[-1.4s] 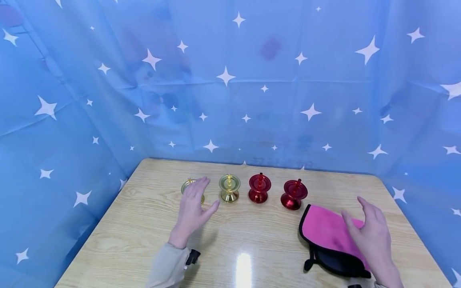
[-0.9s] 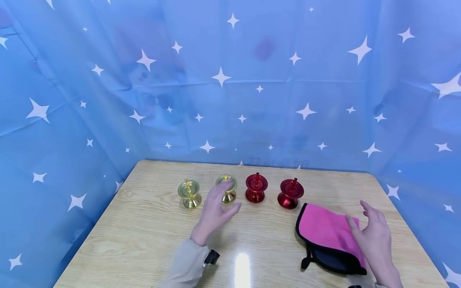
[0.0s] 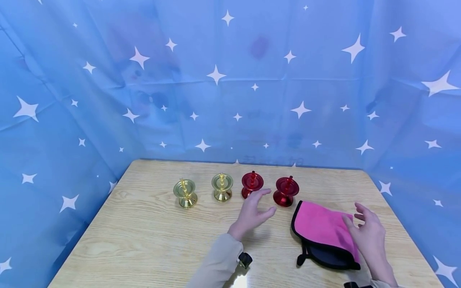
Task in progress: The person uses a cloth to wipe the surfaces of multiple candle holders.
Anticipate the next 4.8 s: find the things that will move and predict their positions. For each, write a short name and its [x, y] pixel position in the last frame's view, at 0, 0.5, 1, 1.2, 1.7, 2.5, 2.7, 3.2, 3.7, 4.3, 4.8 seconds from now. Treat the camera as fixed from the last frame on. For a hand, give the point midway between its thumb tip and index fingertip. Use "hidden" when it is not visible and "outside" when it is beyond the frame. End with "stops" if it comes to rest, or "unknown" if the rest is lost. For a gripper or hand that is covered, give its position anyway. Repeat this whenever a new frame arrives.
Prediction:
pink cloth with black trim: [325, 234] [325, 234] [325, 234] [325, 234] [325, 234] [325, 232] [325, 233] [326, 232] [330, 227] [336, 214] [320, 207]
left hand: [279, 200] [283, 199] [284, 195] [285, 193] [288, 192] [292, 196] [292, 196] [291, 199] [290, 201] [288, 197] [284, 197]
right hand: [356, 211] [355, 214] [356, 217] [358, 220] [354, 224] [351, 224] [352, 223] [354, 217] [357, 210] [364, 198] [350, 185]

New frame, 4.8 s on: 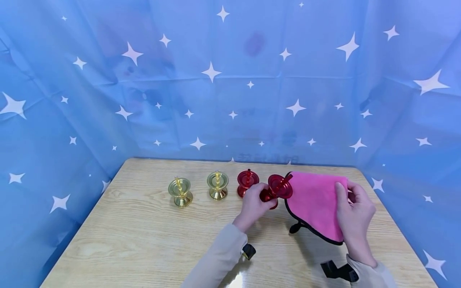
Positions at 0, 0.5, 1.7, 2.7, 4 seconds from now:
red metal candle holder: [277, 190] [275, 187] [268, 185] stops
pink cloth with black trim: [316, 205] [298, 203] [281, 205] [283, 198] [281, 204]
left hand: [280, 195] [276, 194] [268, 192] stops
right hand: [345, 183] [317, 179] [288, 183] [301, 174] [295, 177]

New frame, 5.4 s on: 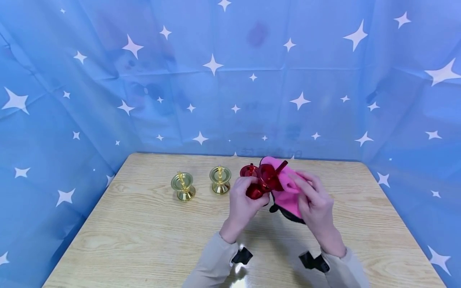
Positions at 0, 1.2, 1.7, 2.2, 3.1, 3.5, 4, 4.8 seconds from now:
red metal candle holder: [265, 182] [268, 185] [273, 187] [269, 183] [269, 182] [271, 183] [278, 192] [273, 181]
pink cloth with black trim: [287, 194] [291, 202] [292, 193] [294, 206] [285, 203] [287, 201] [284, 182] [282, 209]
left hand: [270, 188] [271, 190] [276, 193] [273, 190] [271, 187] [272, 188] [279, 198] [278, 188]
right hand: [302, 181] [300, 189] [302, 178] [306, 191] [292, 192] [301, 189] [304, 181] [294, 184]

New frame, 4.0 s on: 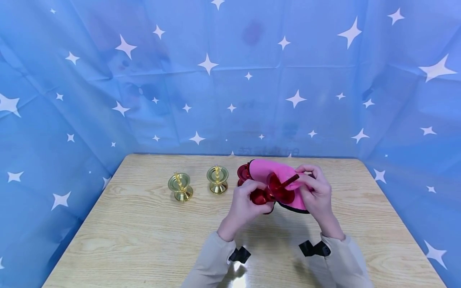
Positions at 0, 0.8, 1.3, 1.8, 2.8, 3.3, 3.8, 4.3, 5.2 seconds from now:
red metal candle holder: [274, 191] [270, 180] [277, 181] [278, 180] [280, 174] [272, 169] [268, 168] [267, 167] [264, 166]
pink cloth with black trim: [280, 181] [279, 208] [284, 209] [283, 208] [282, 205] [280, 201] [278, 201] [272, 204] [273, 200]
left hand: [276, 197] [275, 187] [280, 194] [274, 190] [273, 185] [268, 182] [263, 180] [261, 176] [257, 175]
right hand: [300, 180] [291, 183] [295, 183] [296, 180] [297, 179] [290, 187] [284, 188] [288, 184] [277, 186]

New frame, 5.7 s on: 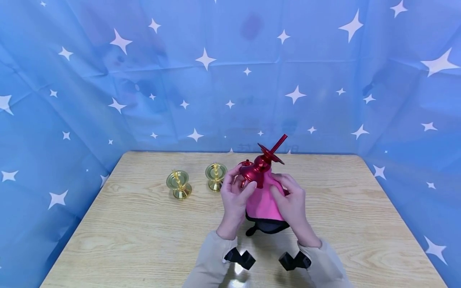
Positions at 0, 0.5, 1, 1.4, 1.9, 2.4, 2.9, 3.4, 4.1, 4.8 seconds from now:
red metal candle holder: [262, 163] [263, 163] [272, 164] [268, 164] [262, 164] [266, 165] [259, 160] [264, 163] [268, 167] [266, 169]
pink cloth with black trim: [265, 204] [266, 208] [273, 198] [281, 188] [267, 202] [271, 200] [271, 202] [273, 203] [279, 202] [281, 201]
left hand: [255, 173] [256, 173] [264, 181] [263, 181] [255, 176] [260, 177] [254, 174] [263, 175] [271, 178] [275, 172]
right hand: [277, 181] [274, 183] [278, 178] [269, 184] [281, 181] [280, 170] [282, 177] [291, 180] [299, 182] [302, 181]

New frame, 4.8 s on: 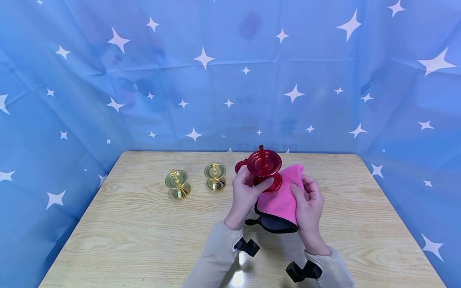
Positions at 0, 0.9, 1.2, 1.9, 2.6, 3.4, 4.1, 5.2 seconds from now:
red metal candle holder: [265, 168] [278, 166] [280, 168] [280, 174] stops
pink cloth with black trim: [280, 200] [310, 203] [314, 203] [314, 202] [317, 203] [315, 202] [312, 202] [305, 200]
left hand: [273, 171] [286, 169] [288, 174] [287, 178] [288, 177] [287, 178] [283, 181] [249, 183]
right hand: [301, 180] [337, 183] [341, 184] [340, 185] [343, 186] [341, 186] [338, 185] [329, 183]

